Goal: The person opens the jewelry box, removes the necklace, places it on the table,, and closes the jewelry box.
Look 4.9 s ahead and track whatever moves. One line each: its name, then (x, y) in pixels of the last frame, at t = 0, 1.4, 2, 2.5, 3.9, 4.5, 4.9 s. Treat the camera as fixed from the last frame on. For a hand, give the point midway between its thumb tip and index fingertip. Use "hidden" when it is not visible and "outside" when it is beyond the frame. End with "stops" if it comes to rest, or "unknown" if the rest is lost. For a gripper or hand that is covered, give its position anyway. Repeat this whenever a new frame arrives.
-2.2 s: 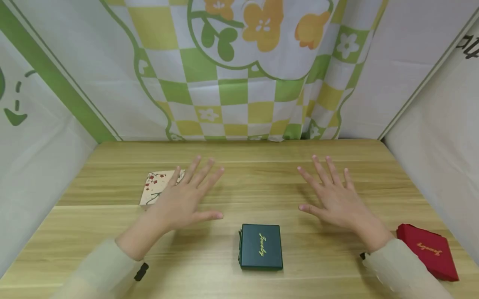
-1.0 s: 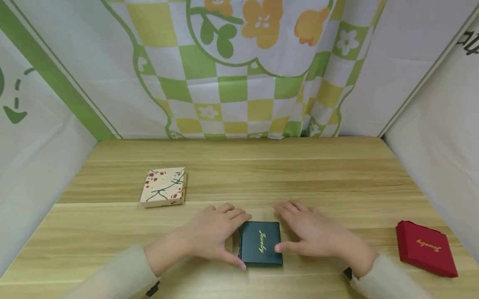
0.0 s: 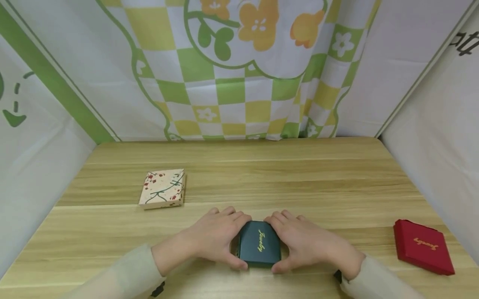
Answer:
green jewelry box lid: (260, 242) (258, 207) (257, 197) (259, 196) (260, 194) (274, 177) (286, 173)
left hand: (244, 240) (240, 206) (236, 197) (240, 199) (239, 198) (235, 193) (234, 192)
right hand: (259, 242) (260, 208) (259, 198) (260, 197) (262, 193) (275, 178) (287, 174)

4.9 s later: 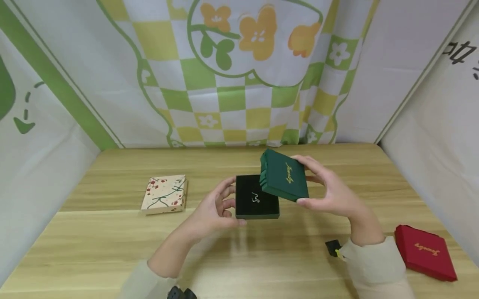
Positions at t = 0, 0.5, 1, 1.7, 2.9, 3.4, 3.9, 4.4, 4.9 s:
green jewelry box lid: (284, 175) (313, 180) (322, 223) (327, 252) (309, 244) stops
green jewelry box base: (257, 199) (250, 200) (244, 202) (239, 204) (253, 205) (254, 204) (254, 196) (255, 189) (252, 185)
black foam insert: (257, 196) (250, 196) (244, 198) (240, 200) (253, 202) (254, 201) (255, 193) (255, 187) (252, 184)
silver necklace: (255, 198) (248, 199) (243, 201) (238, 203) (252, 204) (253, 204) (254, 195) (253, 190) (250, 187)
left hand: (235, 196) (227, 197) (223, 198) (220, 201) (234, 202) (235, 201) (234, 195) (231, 186) (230, 180)
right hand: (287, 178) (313, 182) (320, 220) (325, 248) (257, 174) (243, 180) (247, 174) (259, 172) (260, 172)

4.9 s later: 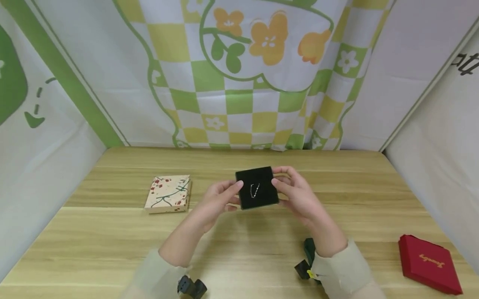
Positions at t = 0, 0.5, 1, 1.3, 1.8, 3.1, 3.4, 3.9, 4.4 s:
green jewelry box base: (257, 189) (254, 190) (256, 194) (258, 199) (258, 199) (261, 204) (262, 204) (266, 211) (265, 211)
black foam insert: (257, 187) (254, 188) (256, 194) (258, 199) (259, 198) (261, 202) (262, 201) (265, 196) (269, 190)
silver necklace: (254, 190) (252, 192) (255, 196) (257, 202) (259, 202) (260, 206) (260, 204) (264, 199) (266, 194)
left hand: (235, 182) (234, 182) (239, 188) (241, 193) (241, 194) (242, 197) (243, 197) (244, 199) (245, 202)
right hand: (265, 175) (258, 178) (259, 186) (260, 194) (262, 194) (263, 189) (263, 187) (267, 181) (272, 176)

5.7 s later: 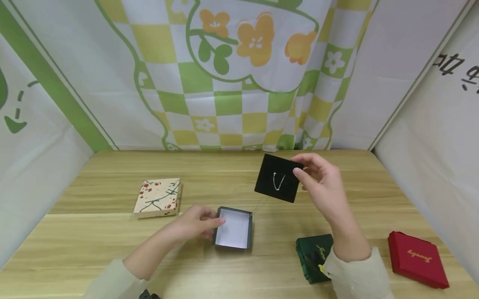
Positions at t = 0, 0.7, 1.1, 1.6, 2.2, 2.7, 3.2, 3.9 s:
green jewelry box base: (234, 229) (223, 243) stops
black foam insert: (278, 178) (280, 180) (273, 186) (268, 189) (262, 193) (258, 193) (254, 188) (255, 189)
silver necklace: (278, 182) (280, 185) (273, 190) (268, 194) (261, 197) (257, 197) (252, 191) (256, 192)
left hand: (218, 221) (208, 233) (207, 232) (215, 203) (239, 185) (238, 193) (237, 185) (242, 188)
right hand: (285, 164) (285, 168) (278, 172) (272, 175) (265, 178) (261, 176) (246, 194) (253, 194)

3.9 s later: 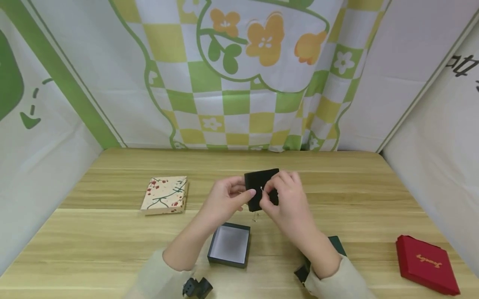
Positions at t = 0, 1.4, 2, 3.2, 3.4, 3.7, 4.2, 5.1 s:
black foam insert: (262, 189) (259, 190) (260, 194) (266, 203) stops
silver necklace: (263, 192) (260, 195) (260, 191) (266, 189) (268, 189) (268, 189) (270, 188) (272, 188)
left hand: (249, 187) (239, 184) (242, 191) (248, 200) stops
right hand: (260, 194) (254, 198) (256, 192) (263, 184) (263, 184) (264, 183) (267, 181) (270, 178)

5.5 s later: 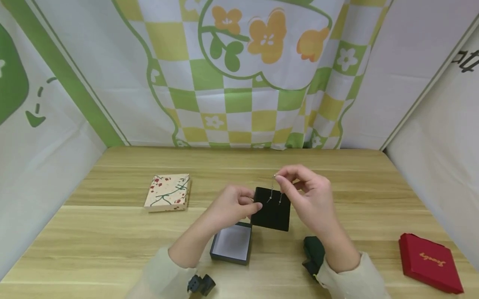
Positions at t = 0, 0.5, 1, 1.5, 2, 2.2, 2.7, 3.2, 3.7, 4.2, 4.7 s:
black foam insert: (271, 208) (270, 207) (266, 207) (263, 212) (262, 211) (261, 210) (259, 211) (258, 211) (256, 212) (256, 209) (252, 209)
silver necklace: (275, 189) (277, 187) (279, 183) (277, 184) (277, 182) (278, 181) (280, 179) (283, 178) (283, 179) (288, 177) (292, 175)
left hand: (252, 206) (249, 205) (248, 204) (242, 209) (243, 208) (242, 207) (237, 209) (234, 208) (239, 208) (234, 207) (229, 207)
right hand: (270, 177) (273, 176) (279, 168) (279, 164) (281, 162) (284, 161) (290, 156) (293, 153) (296, 153) (304, 152) (313, 147)

